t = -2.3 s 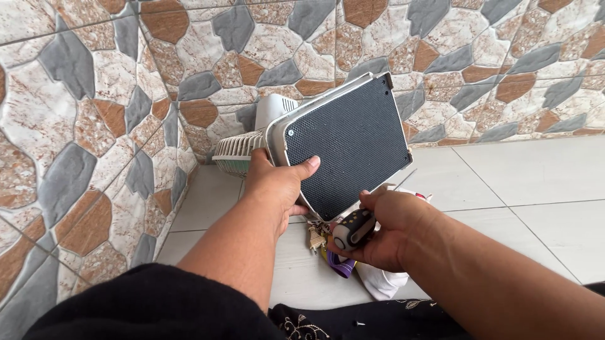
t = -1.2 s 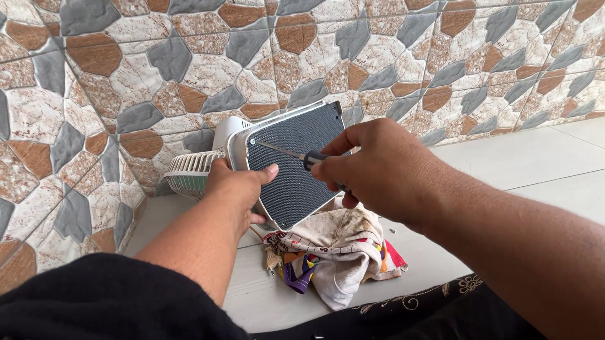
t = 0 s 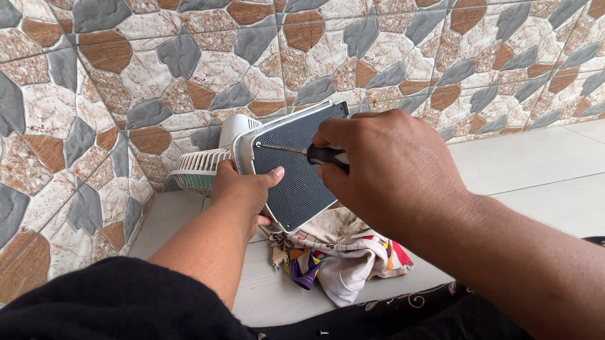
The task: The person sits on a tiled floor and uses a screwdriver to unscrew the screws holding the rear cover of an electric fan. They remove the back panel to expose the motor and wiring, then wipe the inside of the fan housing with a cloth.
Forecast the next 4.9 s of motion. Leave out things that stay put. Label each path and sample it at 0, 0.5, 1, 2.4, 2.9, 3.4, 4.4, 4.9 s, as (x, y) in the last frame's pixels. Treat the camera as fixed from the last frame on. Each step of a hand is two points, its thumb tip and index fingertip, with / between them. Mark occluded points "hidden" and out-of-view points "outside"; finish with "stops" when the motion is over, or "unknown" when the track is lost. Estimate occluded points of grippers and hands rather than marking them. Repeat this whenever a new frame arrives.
white electric fan with black base panel: (285, 165) (290, 165) (286, 163) (303, 172) (296, 167) (296, 172) stops
screwdriver with black star-patterned handle: (319, 154) (331, 155) (325, 146) (348, 134) (338, 141) (334, 135) (336, 148) (337, 156)
left hand: (280, 172)/(244, 163) (285, 170)/(249, 162) (280, 170)/(245, 161) (296, 177)/(255, 165) (288, 170)/(250, 157) (289, 174)/(252, 159) stops
right hand: (333, 174)/(332, 153) (341, 154)/(343, 150) (339, 168)/(336, 133) (371, 132)/(375, 108) (367, 167)/(362, 137) (369, 154)/(369, 118) (377, 170)/(366, 148) (371, 179)/(374, 147)

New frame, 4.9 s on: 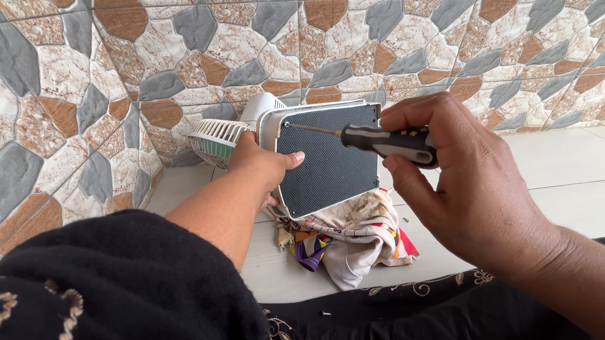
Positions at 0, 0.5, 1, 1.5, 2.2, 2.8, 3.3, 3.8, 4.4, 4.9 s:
white electric fan with black base panel: (310, 155) (312, 155) (312, 156) (313, 153) (314, 156) (312, 154) (305, 138) (298, 140) stops
screwdriver with black star-patterned handle: (357, 137) (361, 130) (354, 124) (358, 126) (355, 132) (361, 133) (354, 182) (345, 189) (336, 193) (336, 201)
left hand: (302, 158)/(264, 140) (304, 159)/(265, 142) (304, 158)/(266, 142) (306, 157)/(268, 139) (307, 156)/(270, 141) (304, 156)/(267, 140) (288, 137)/(256, 135) (277, 140)/(255, 141) stops
right hand: (392, 163)/(397, 130) (397, 157)/(390, 120) (396, 151)/(386, 111) (388, 146)/(398, 103) (383, 160)/(370, 144) (401, 167)/(383, 138) (392, 206)/(371, 181) (381, 214)/(362, 189) (363, 221)/(345, 192) (348, 215)/(365, 186)

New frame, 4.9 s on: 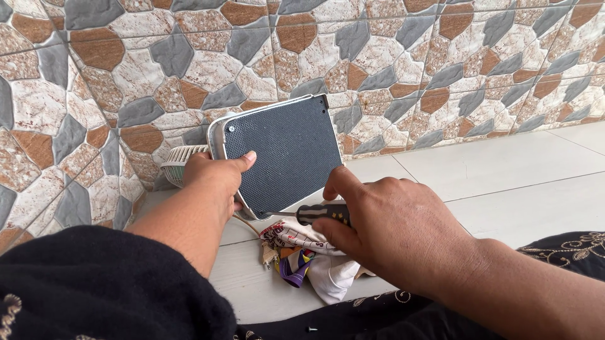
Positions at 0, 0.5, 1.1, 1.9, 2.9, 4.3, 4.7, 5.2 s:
white electric fan with black base panel: (274, 154) (275, 155) (278, 158) (274, 153) (271, 154) (244, 159) (240, 165) (238, 155)
screwdriver with black star-patterned handle: (310, 215) (311, 209) (314, 213) (315, 221) (311, 220) (338, 182) (340, 159) (330, 183)
left hand: (251, 158)/(232, 161) (253, 159)/(233, 162) (257, 161)/(234, 162) (252, 157)/(225, 162) (247, 159)/(230, 161) (203, 167)/(187, 166) (199, 175)/(181, 169) (194, 164)/(178, 160)
right hand: (321, 229)/(337, 199) (321, 220)/(360, 215) (330, 235)/(360, 215) (324, 229)/(364, 239) (320, 241)/(352, 233) (330, 202)/(343, 194) (318, 183)/(326, 177) (318, 187)/(328, 198)

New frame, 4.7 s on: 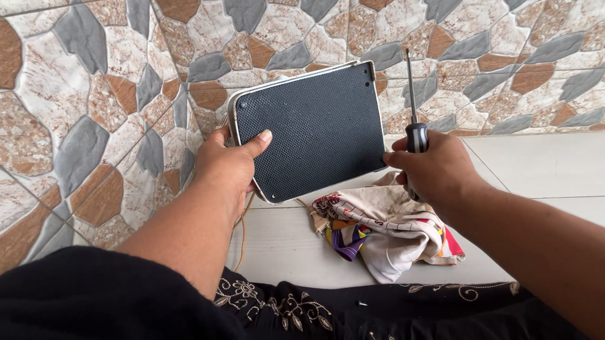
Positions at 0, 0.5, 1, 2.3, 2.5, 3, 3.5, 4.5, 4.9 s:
white electric fan with black base panel: (307, 130) (306, 120) (310, 121) (306, 121) (301, 121) (291, 117) (288, 119) (295, 116) (297, 118)
screwdriver with black star-patterned handle: (417, 135) (401, 161) (400, 144) (407, 103) (392, 110) (383, 114) (382, 116) (388, 118) (392, 121)
left hand: (267, 136)/(248, 129) (262, 125)/(246, 119) (270, 121)/(249, 112) (262, 121)/(240, 117) (240, 110)/(236, 115) (216, 102)/(212, 111) (207, 105)/(226, 104) (217, 95)/(242, 97) (221, 95)/(220, 98)
right hand: (387, 159)/(395, 154) (387, 163)/(394, 177) (390, 146)/(391, 166) (398, 114)/(409, 109) (385, 113)/(391, 124) (374, 116)/(381, 121) (372, 119)/(377, 125) (379, 124)/(384, 125) (385, 128)/(387, 131)

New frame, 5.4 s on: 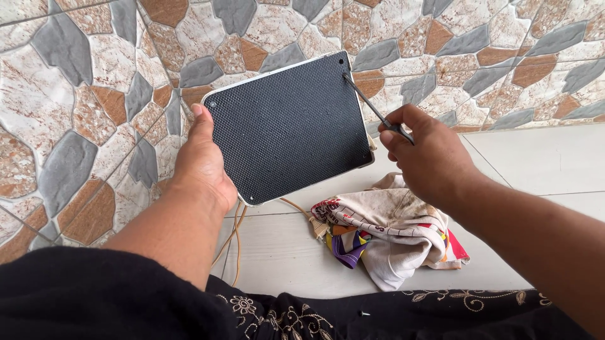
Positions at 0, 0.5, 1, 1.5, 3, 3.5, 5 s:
white electric fan with black base panel: (288, 127) (285, 124) (290, 135) (292, 137) (301, 136) (320, 144) (316, 139)
screwdriver with black star-patterned handle: (389, 127) (399, 101) (419, 108) (421, 92) (427, 98) (343, 143) (338, 163)
left hand: (198, 106)/(220, 111) (196, 103)/(219, 109) (204, 108)/(219, 112) (211, 107)/(215, 112) (224, 106)/(227, 106) (257, 102)/(245, 108) (266, 104)/(253, 111)
right hand: (384, 136)/(388, 137) (401, 113)/(406, 107) (415, 119)/(413, 105) (433, 105)/(418, 92) (429, 100)/(430, 104) (343, 144)/(345, 154) (316, 123)/(313, 164)

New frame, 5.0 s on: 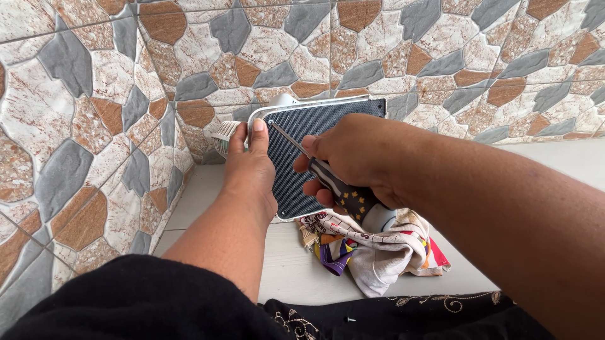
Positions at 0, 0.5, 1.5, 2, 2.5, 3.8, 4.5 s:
white electric fan with black base panel: (304, 151) (301, 144) (300, 153) (298, 149) (296, 164) (302, 165) (302, 153)
screwdriver with black star-patterned handle: (323, 173) (302, 176) (317, 178) (311, 176) (306, 150) (323, 145) (389, 177)
left hand: (257, 117)/(245, 124) (253, 123)/(244, 127) (256, 119)/(243, 127) (254, 124)/(243, 130) (253, 126)/(241, 128) (258, 126)/(245, 129) (233, 124)/(226, 126)
right hand: (303, 135)/(300, 173) (293, 145)/(293, 165) (304, 158)/(294, 186) (290, 151)/(293, 174) (325, 172)/(322, 166) (338, 166)/(334, 149) (380, 168)/(369, 176)

